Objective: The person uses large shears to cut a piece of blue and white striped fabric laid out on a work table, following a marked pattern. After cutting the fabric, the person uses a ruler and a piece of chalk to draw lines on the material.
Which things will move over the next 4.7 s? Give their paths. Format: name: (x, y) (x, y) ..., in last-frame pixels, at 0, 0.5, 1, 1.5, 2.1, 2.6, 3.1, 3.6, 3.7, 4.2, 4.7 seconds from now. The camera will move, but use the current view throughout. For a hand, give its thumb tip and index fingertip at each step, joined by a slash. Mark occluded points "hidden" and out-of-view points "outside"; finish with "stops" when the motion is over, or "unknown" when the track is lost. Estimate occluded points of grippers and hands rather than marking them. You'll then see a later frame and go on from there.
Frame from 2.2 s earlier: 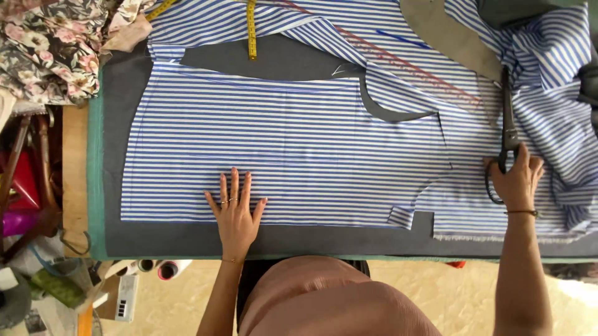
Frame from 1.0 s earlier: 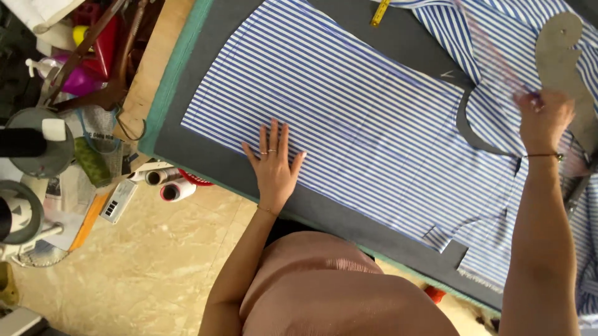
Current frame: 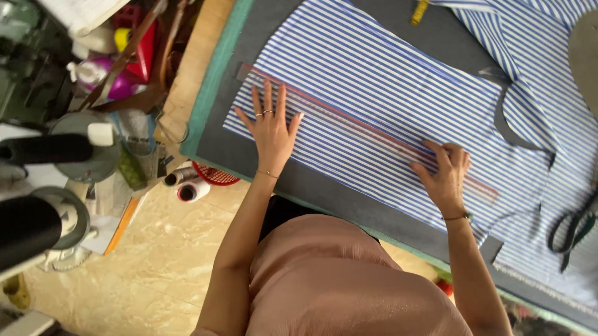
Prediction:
long clear ruler with red edge: (366, 131) (366, 136) (362, 137) (387, 129) (374, 119) (382, 121) (385, 121) (388, 121) (387, 119) (380, 122) (377, 126)
blue pen: (473, 151) (472, 140) (470, 129) stops
white tailor's chalk: (101, 134) (101, 134) (240, 146) (364, 157) (482, 170) (484, 172) (485, 173) (487, 168) (482, 160) (345, 84) (286, 63)
left hand: (298, 113)/(278, 86) (147, 142)/(114, 129) (117, 143)/(108, 130) (372, 149)/(366, 141) (316, 103)/(290, 76) (327, 104)/(296, 76) (329, 104)/(297, 74) (332, 103)/(298, 75) (332, 102)/(298, 75) (330, 104)/(295, 78) (332, 107)/(297, 87)
right hand: (410, 168)/(425, 146) (425, 146)/(439, 130) (412, 156)/(421, 139) (370, 162)/(372, 148) (483, 170)/(483, 165) (486, 173)/(486, 168) (487, 174)/(485, 171) (489, 168)/(488, 166) (484, 159)/(482, 160) (350, 85)/(354, 80) (289, 61)/(283, 49)

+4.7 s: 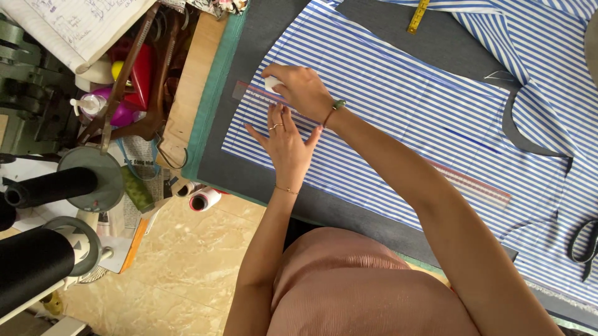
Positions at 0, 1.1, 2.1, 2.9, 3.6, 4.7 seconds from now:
long clear ruler with red edge: (371, 145) (375, 141) (393, 150) (385, 146) (382, 147) (247, 100)
blue pen: (474, 142) (474, 142) (499, 65) (463, 164) (433, 56) (404, 148)
white tailor's chalk: (273, 84) (367, 124) (471, 68) stops
blue and white striped garment panel: (385, 123) (385, 123) (385, 123) (385, 123) (380, 125) (367, 163)
left hand: (323, 127)/(286, 108) (391, 189)/(394, 150) (389, 182)/(381, 154) (353, 140)/(310, 117) (356, 142)/(305, 113) (299, 146)/(322, 139)
right hand: (273, 86)/(266, 75) (375, 128)/(368, 118) (500, 76)/(507, 63) (468, 171)/(470, 157) (415, 75)/(431, 50) (374, 158)/(373, 139)

